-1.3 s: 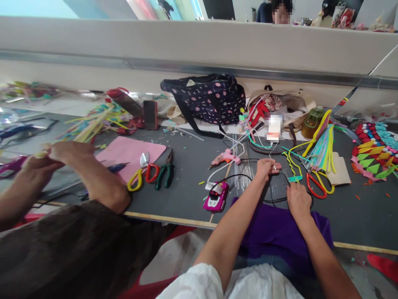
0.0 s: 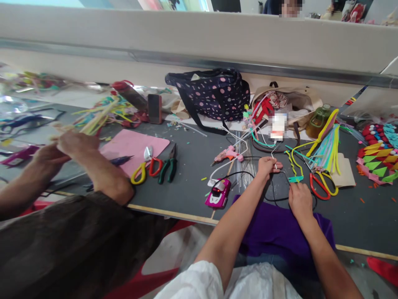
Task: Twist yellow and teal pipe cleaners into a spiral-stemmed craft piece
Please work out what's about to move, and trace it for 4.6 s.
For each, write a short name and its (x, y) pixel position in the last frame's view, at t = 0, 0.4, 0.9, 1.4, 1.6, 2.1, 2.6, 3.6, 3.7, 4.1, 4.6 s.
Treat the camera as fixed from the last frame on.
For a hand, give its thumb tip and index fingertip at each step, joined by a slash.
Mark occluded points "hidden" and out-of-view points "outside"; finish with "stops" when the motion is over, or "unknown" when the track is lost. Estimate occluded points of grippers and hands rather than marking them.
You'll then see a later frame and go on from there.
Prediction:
bunch of thin bent silver wires: (275, 164) (276, 165) (277, 165) (277, 166) (277, 166) (280, 165) (278, 165) (280, 168) (280, 168) (282, 173) (282, 171)
left hand: (279, 158)/(277, 161) (279, 157)/(277, 160) (280, 158)/(279, 162) (287, 167)/(282, 166) (289, 168)/(282, 166) (288, 169)/(279, 165) (283, 169)/(282, 166) (288, 167)/(288, 168) (288, 168)/(288, 168) (292, 175)/(291, 176) (286, 169)/(287, 169)
right hand: (292, 188)/(290, 187) (294, 188)/(291, 188) (296, 185)/(294, 188) (294, 186)/(292, 189) (292, 187)/(290, 190) (293, 186)/(292, 187) (292, 188)/(290, 187) (293, 188)/(289, 186) (294, 189)/(288, 189) (289, 193)/(288, 197) (294, 188)/(290, 181)

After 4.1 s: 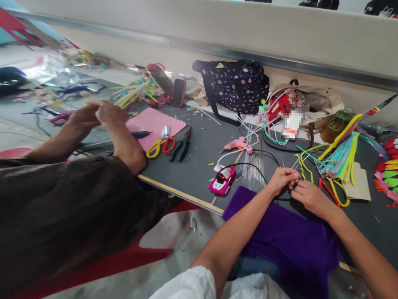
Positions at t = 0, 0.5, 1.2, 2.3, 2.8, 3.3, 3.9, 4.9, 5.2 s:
bunch of thin bent silver wires: (290, 173) (291, 170) (290, 168) (289, 167) (288, 166) (283, 165) (271, 165) (274, 165) (268, 165)
left hand: (301, 175)/(299, 177) (296, 168)/(296, 170) (295, 168)/(295, 167) (295, 168)/(295, 172) (296, 168)/(296, 174) (285, 160)/(286, 162) (278, 168)/(278, 169) (276, 168)/(277, 170) (271, 163)/(273, 165)
right hand: (295, 195)/(293, 199) (300, 190)/(297, 182) (295, 188)/(292, 186) (306, 144)/(301, 142) (296, 144)/(296, 146) (309, 151)/(306, 149) (269, 160)/(270, 164) (275, 163)/(276, 164) (278, 163)/(281, 164)

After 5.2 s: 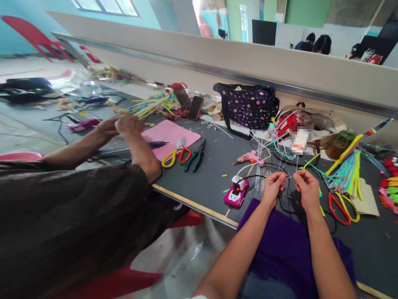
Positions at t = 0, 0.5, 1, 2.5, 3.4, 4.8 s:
bunch of thin bent silver wires: (283, 177) (275, 178) (287, 177) (287, 179) (273, 185) (266, 177)
thin bent silver wire: (297, 173) (303, 179) hidden hidden (319, 188) (310, 186)
left hand: (286, 175)/(287, 176) (280, 172)/(280, 175) (289, 175)/(290, 176) (289, 176)/(287, 179) (275, 179)/(274, 184) (272, 184)/(263, 171)
right hand: (295, 174)/(296, 175) (304, 174)/(304, 176) (289, 181)/(289, 183) (291, 180)/(290, 183) (329, 186)/(329, 190) (314, 181)/(313, 184)

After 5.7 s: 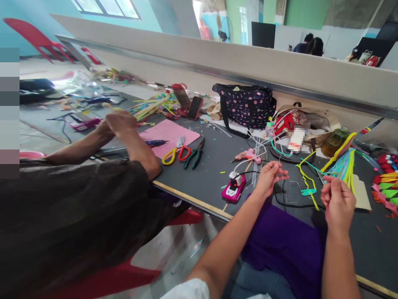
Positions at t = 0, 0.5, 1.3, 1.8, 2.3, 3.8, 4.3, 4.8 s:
bunch of thin bent silver wires: (281, 180) (286, 188) (289, 198) (294, 200) (281, 184) (286, 183) stops
thin bent silver wire: (318, 174) (300, 170) (294, 183) (303, 179) (313, 174) (305, 182) (305, 183) (308, 186)
left hand: (281, 163)/(281, 167) (290, 173)/(289, 177) (292, 181)/(292, 184) (300, 190)/(298, 188) (284, 174)/(282, 176) stops
right hand: (333, 180)/(325, 179) (300, 173)/(303, 163) (296, 175)/(299, 169) (300, 176)/(300, 178) (320, 175)/(314, 172) (312, 176)/(309, 176) (312, 176)/(309, 177) (316, 178)/(313, 178)

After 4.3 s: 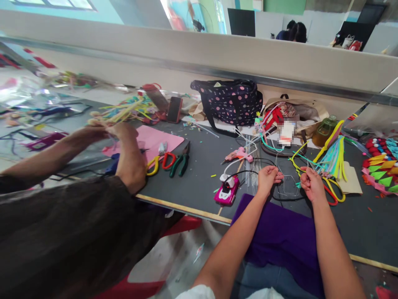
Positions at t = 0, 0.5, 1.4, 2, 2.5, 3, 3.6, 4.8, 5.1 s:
bunch of thin bent silver wires: (280, 178) (279, 177) (260, 187) (259, 186) (261, 186) (275, 188) (277, 196) (287, 193) (287, 194)
thin bent silver wire: (298, 176) (301, 179) (281, 184) (282, 187) (282, 186) hidden hidden hidden hidden
left hand: (280, 168)/(278, 170) (279, 167)/(276, 169) (257, 177)/(255, 178) (257, 177)/(255, 178) (259, 177)/(257, 177) (277, 178)/(274, 179) (281, 185)/(279, 187) (263, 171)/(261, 170) (261, 170)/(261, 169)
right hand: (305, 168)/(302, 169) (308, 170)/(305, 170) (282, 172)/(280, 174) (285, 174)/(282, 175) (286, 173)/(284, 173) (280, 175)/(278, 176) (280, 177)/(280, 179) (294, 176)/(293, 178) (295, 176)/(293, 178)

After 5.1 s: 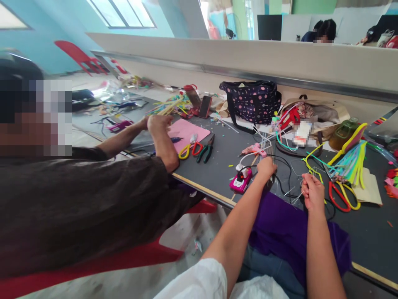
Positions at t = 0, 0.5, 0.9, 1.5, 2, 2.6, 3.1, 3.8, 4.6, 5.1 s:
bunch of thin bent silver wires: (296, 191) (291, 182) (289, 181) (267, 171) (262, 169) (260, 170) (262, 171) (271, 172) (284, 175) (284, 174)
thin bent silver wire: hidden hidden hidden hidden hidden hidden hidden (299, 207) (294, 202) (284, 200)
left hand: (274, 166)/(273, 165) (272, 168)/(273, 168) (285, 167)/(287, 173) (274, 172)/(273, 177) (265, 167)/(266, 171) (263, 168)/(265, 171) (264, 166)/(265, 170) (273, 166)/(273, 170) (287, 168)/(287, 170) (289, 170)/(288, 172)
right hand: (305, 174)/(304, 176) (294, 167)/(294, 169) (291, 164)/(290, 167) (270, 160)/(270, 162) (277, 168)/(277, 170) (278, 172)/(278, 173) (283, 177)/(282, 178) (291, 190)/(293, 196) (294, 199)/(296, 207) (280, 183)/(282, 189)

